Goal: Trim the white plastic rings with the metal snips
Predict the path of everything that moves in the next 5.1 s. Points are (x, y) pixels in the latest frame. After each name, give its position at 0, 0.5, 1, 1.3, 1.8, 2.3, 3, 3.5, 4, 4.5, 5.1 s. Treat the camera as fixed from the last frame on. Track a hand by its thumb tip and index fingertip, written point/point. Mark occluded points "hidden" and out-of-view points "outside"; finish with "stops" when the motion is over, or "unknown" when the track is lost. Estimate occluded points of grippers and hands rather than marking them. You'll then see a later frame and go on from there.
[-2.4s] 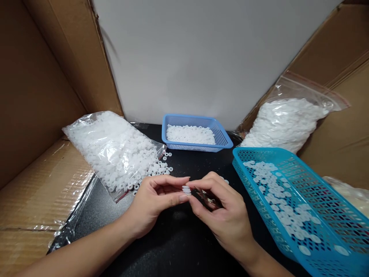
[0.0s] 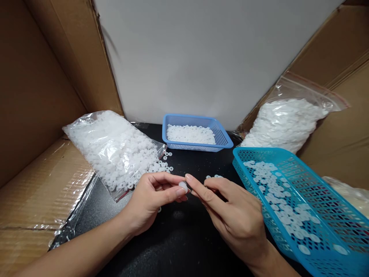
metal thread snips: (190, 189) (211, 199) (210, 198) (211, 195) (211, 194) (210, 194) (210, 195) (210, 195) (202, 134) (180, 169) (174, 170)
short stack of white plastic rings: (183, 188) (189, 194) (189, 197) (188, 199) (186, 196) (186, 197) (186, 199) (186, 199) hidden hidden hidden
left hand: (191, 189)/(187, 183) (194, 202)/(190, 174) (192, 193)/(191, 170) (191, 193)/(192, 168) (186, 188)/(190, 166) (192, 194)/(190, 170) (191, 193)/(191, 172) (184, 177)/(187, 172) (149, 147)/(148, 154) (148, 153)/(146, 151) (151, 155)/(149, 155)
right hand: (202, 188)/(185, 176) (183, 202)/(184, 187) (180, 201)/(180, 190) (181, 202)/(183, 196) (183, 200)/(186, 196) (182, 201)/(184, 197) (182, 203)/(186, 200) (183, 201)/(184, 198) (196, 134)/(195, 133) (173, 171)/(170, 171) (165, 171)/(168, 172)

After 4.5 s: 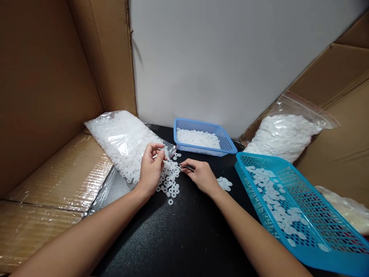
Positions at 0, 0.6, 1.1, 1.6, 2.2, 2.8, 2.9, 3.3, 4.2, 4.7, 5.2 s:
metal thread snips: (189, 168) (184, 168) (214, 180) (221, 187) (223, 188) (225, 189) (227, 190) (215, 190) (204, 175) stops
small stack of white plastic rings: hidden hidden (194, 179) (201, 184) (203, 186) (206, 184) (206, 182) (202, 179) (196, 171) (197, 173) (199, 176)
left hand: (166, 149)/(163, 148) (168, 151)/(165, 151) (201, 175)/(195, 169) (204, 177)/(203, 166) (207, 179)/(206, 166) (210, 182)/(208, 169) (210, 183)/(208, 172) (209, 181)/(206, 172) (203, 170)/(198, 168) (205, 172)/(199, 170) (205, 176)/(198, 172)
right hand: (182, 169)/(180, 168) (176, 168)/(178, 169) (193, 180)/(193, 178) (197, 187)/(199, 183) (197, 191)/(203, 187) (200, 186)/(206, 184) (201, 184)/(205, 183) (203, 184)/(202, 179) (209, 179)/(201, 162) (208, 181)/(204, 161) (210, 181)/(204, 162)

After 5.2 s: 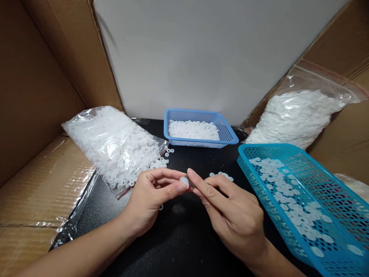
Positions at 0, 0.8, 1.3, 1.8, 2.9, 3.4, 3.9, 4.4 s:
metal thread snips: (192, 184) (194, 188) (195, 190) (194, 194) (218, 187) (216, 202) (206, 185) (194, 187)
small stack of white plastic rings: (184, 183) (185, 186) (186, 189) (185, 192) (187, 186) (186, 185) (185, 184) (182, 184)
left hand: (190, 184)/(184, 177) (194, 187)/(189, 181) (195, 192)/(191, 184) (195, 196)/(189, 188) (194, 193)/(193, 184) (198, 201)/(186, 183) (191, 188)/(183, 169) (191, 190)/(176, 184)
right hand: (201, 186)/(189, 166) (206, 189)/(188, 172) (209, 190)/(188, 177) (213, 195)/(190, 181) (191, 187)/(195, 186) (190, 199)/(183, 197) (208, 188)/(203, 161) (205, 189)/(191, 171)

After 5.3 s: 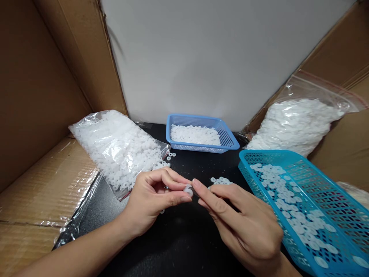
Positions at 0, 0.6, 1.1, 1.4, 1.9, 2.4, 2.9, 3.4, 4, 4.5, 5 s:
metal thread snips: (197, 193) (199, 197) (219, 176) (224, 185) (219, 188) (223, 183) (217, 184) (213, 184) (218, 181) (232, 189) (209, 159)
small stack of white plastic rings: (188, 191) (190, 194) (192, 193) (192, 195) (194, 198) (193, 197) (193, 199) (194, 198) (195, 200) (190, 193) hidden
left hand: (195, 198)/(179, 195) (193, 199)/(186, 193) (194, 201)/(195, 171) (194, 203)/(195, 167) (195, 204)/(197, 170) (195, 203)/(195, 169) (191, 203)/(201, 172) (192, 202)/(197, 167) (192, 205)/(200, 168) (192, 198)/(191, 154) (175, 163)/(174, 160)
right hand: (208, 196)/(189, 180) (213, 198)/(194, 185) (216, 174)/(205, 159) (204, 182)/(201, 197) (193, 198)/(198, 193) (204, 179)/(200, 193) (193, 194)/(199, 187) (197, 187)/(196, 185) (195, 195)/(202, 187) (207, 183)/(206, 191) (190, 153)/(185, 155)

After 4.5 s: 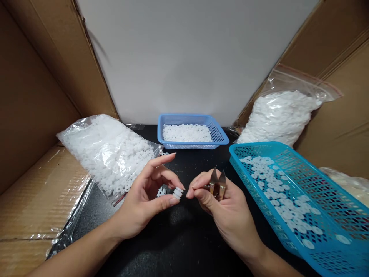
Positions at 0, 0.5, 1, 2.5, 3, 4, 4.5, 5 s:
metal thread snips: (217, 185) (197, 158) (168, 156) (184, 167) (188, 187) (205, 200) (205, 204) (208, 202)
tall stack of white plastic rings: hidden hidden hidden (164, 175) (168, 180) (177, 195) (178, 202) (180, 201)
left hand: (181, 199)/(177, 155) (163, 165)/(165, 161) (129, 149)/(137, 155) (163, 167)/(165, 164) (179, 183)/(183, 178) (179, 188)/(191, 180) (180, 193)/(187, 181) (179, 193)/(187, 181)
right hand: (193, 183)/(194, 190) (178, 154)/(174, 156) (162, 156)/(164, 153) (162, 174)/(168, 170) (180, 184)/(177, 197) (175, 199)/(173, 189) (175, 208)/(175, 196) (175, 208)/(177, 198)

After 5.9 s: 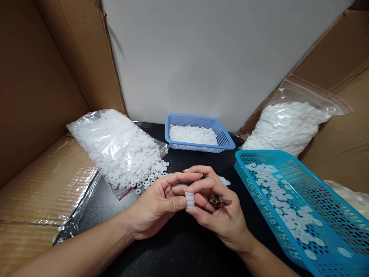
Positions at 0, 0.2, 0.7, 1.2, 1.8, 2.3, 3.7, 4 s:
metal thread snips: (219, 202) (218, 200) (222, 197) (216, 203) (220, 196) (216, 202) (207, 204) (215, 195)
left hand: (197, 200)/(202, 178) (198, 199)/(191, 185) (191, 185)/(192, 180) (199, 198)/(191, 186) (194, 189)/(193, 188) (195, 198)/(188, 186) (205, 203)/(196, 190) (194, 187)/(203, 181)

